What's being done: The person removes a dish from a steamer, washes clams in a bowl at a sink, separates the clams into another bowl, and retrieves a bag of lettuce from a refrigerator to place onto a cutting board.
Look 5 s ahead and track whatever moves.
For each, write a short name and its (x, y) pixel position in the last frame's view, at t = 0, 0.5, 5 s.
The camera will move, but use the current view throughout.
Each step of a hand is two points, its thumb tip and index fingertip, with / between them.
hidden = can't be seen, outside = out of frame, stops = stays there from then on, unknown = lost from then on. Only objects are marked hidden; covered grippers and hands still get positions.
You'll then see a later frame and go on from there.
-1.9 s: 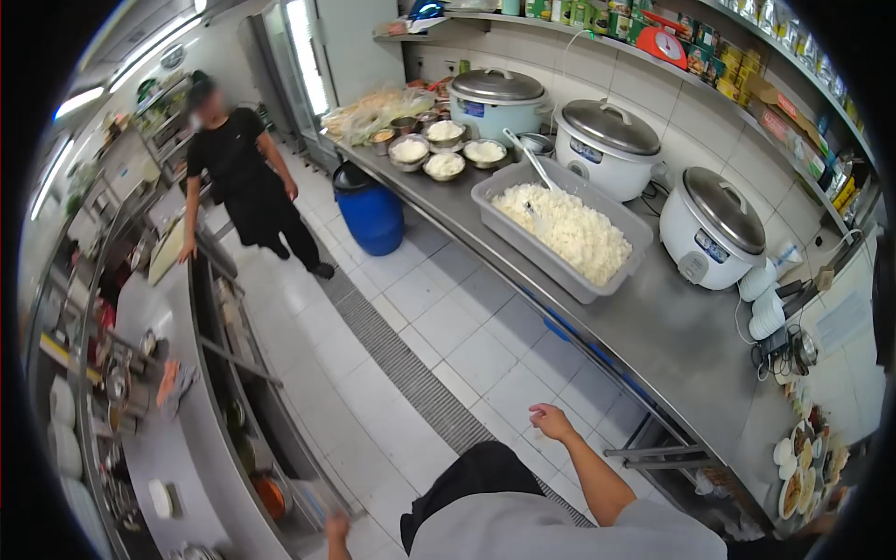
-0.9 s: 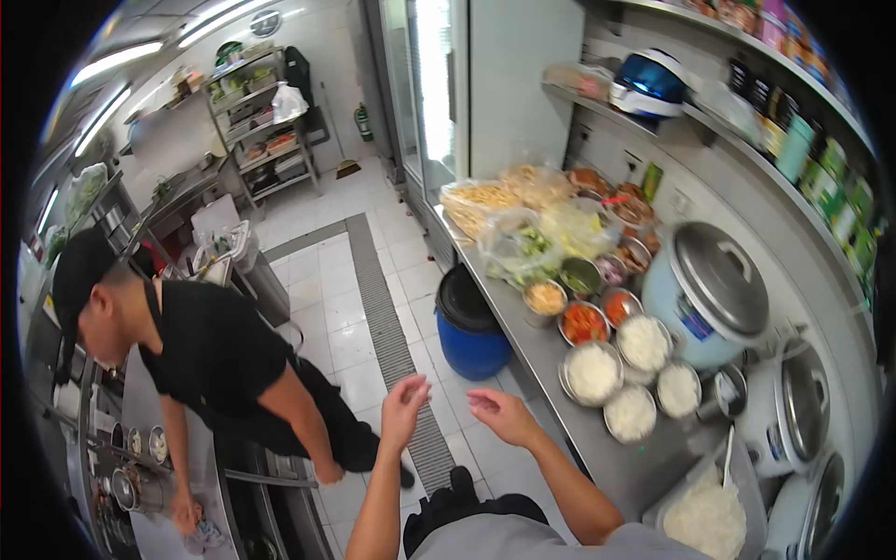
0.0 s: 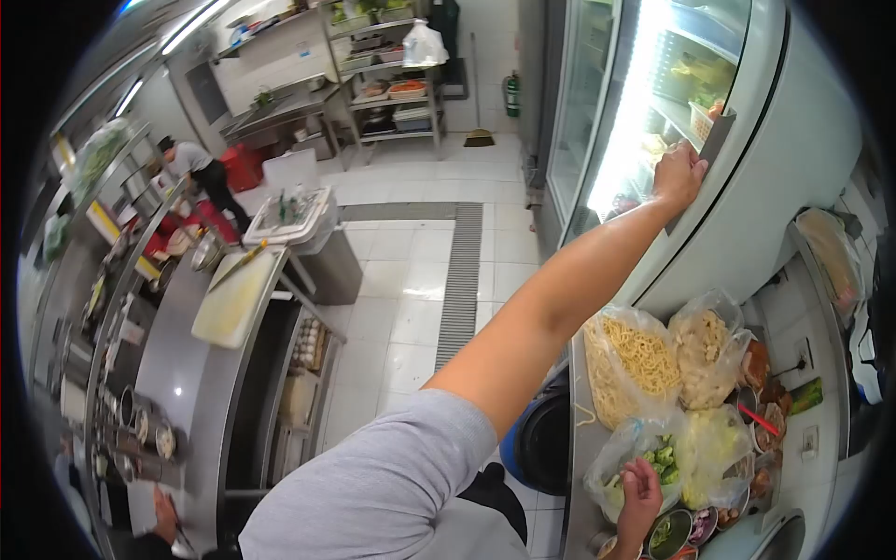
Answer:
glass refrigerator door: (655, 133) (603, 102) (574, 24)
left hand: (708, 167)/(692, 154) (637, 135)/(640, 142) (546, 69)/(551, 60)
right hand: (626, 473)/(636, 456) (578, 369)/(595, 359) (697, 113)/(707, 100)

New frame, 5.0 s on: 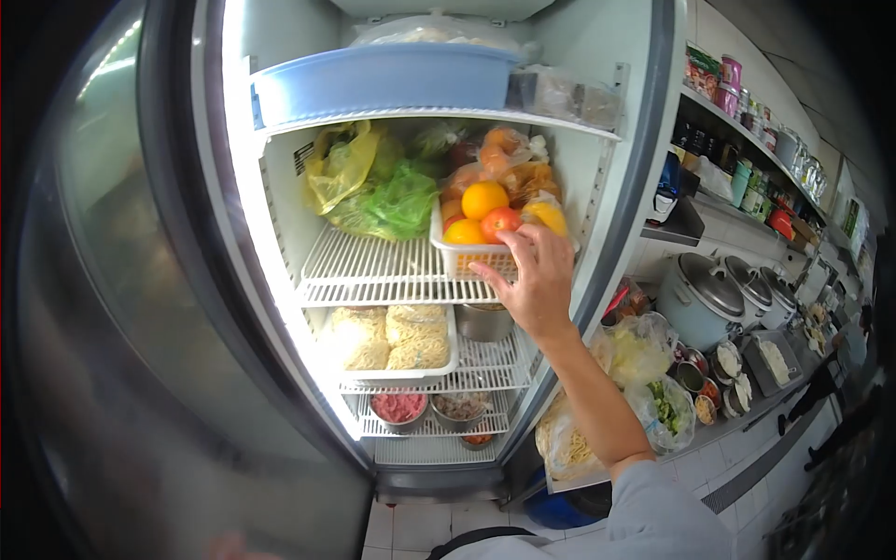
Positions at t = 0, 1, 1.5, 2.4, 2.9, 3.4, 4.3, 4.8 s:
glass refrigerator door: (147, 336) (260, 435) stops
white plastic basket of fruit: (497, 224) (513, 258) (508, 265) (505, 240) stops
green plastic bag: (392, 203) (394, 212) (365, 266) (453, 421) (627, 412) (640, 404) (656, 417) (647, 422)
bunch of leafy lettuce: hidden hidden (371, 263) (443, 407) (625, 403) (633, 407) (645, 431) (636, 429)
left hand: (261, 505)/(231, 477) (350, 228)/(361, 199) (319, 297)/(311, 271) (431, 515)/(421, 499) (609, 461)/(610, 443) (618, 391)/(614, 388) (634, 409)/(635, 397) (624, 379)/(613, 388)
right hand: (488, 260)/(511, 231) (529, 310)/(572, 295) (508, 316)/(542, 297) (480, 419)/(444, 405) (636, 414)/(620, 410) (643, 417)/(645, 414) (655, 442)/(674, 406) (652, 431)/(662, 424)

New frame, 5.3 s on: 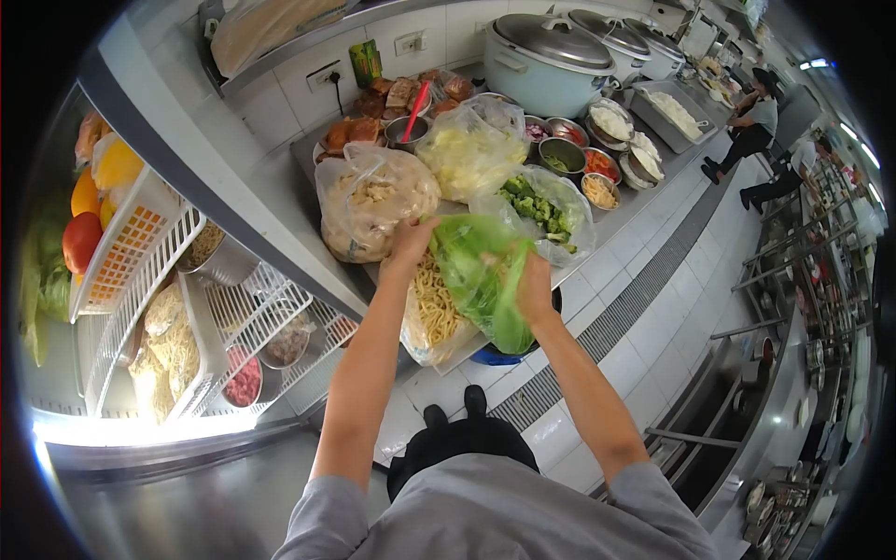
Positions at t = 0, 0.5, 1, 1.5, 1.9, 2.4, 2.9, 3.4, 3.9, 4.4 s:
green plastic bag: (484, 277) (476, 283) (492, 269) (486, 259) (488, 262) (504, 253) (516, 268) (555, 385) (643, 522) outside
bunch of leafy lettuce: (480, 277) (469, 271) (481, 263) (474, 253) (476, 257) (488, 246) (504, 263) (565, 397) (663, 535) outside
left hand: (435, 215)/(431, 223) (424, 224)/(425, 213) (446, 220)/(441, 212) (432, 205)/(433, 205) (430, 198)/(438, 201) (434, 204)/(428, 209) (449, 190)/(457, 199) (529, 306)/(528, 311) (702, 475)/(694, 476) outside
right hand: (496, 259)/(506, 246) (491, 269)/(485, 243) (492, 245)/(501, 209) (476, 241)/(481, 198) (473, 240)/(472, 205) (502, 232)/(498, 206) (518, 228)/(516, 198) (595, 378)/(612, 347) (684, 544)/(699, 531) outside

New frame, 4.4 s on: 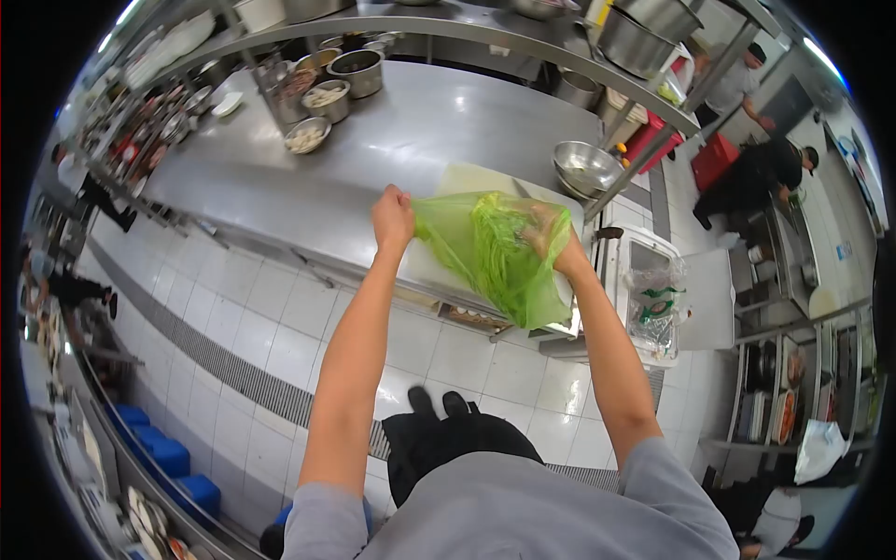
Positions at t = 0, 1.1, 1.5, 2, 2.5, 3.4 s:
green plastic bag: (490, 252) (487, 222) (472, 224) (476, 222) (471, 233) (471, 233)
bunch of leafy lettuce: (504, 252) (539, 198) (588, 166) (573, 217) (519, 199) (547, 206)
torn lettuce leaf: hidden hidden hidden hidden (555, 202) (648, 284)
left hand: (406, 188)/(400, 196) (468, 179)/(471, 168) (465, 223)/(470, 194) (476, 190)/(473, 181) (522, 141)/(512, 146) (532, 133)/(508, 137)
right hand: (526, 227)/(520, 201) (572, 195)/(570, 173) (621, 156)/(625, 139) (612, 189)/(610, 174) (570, 168)/(554, 165) (663, 236)/(669, 226)

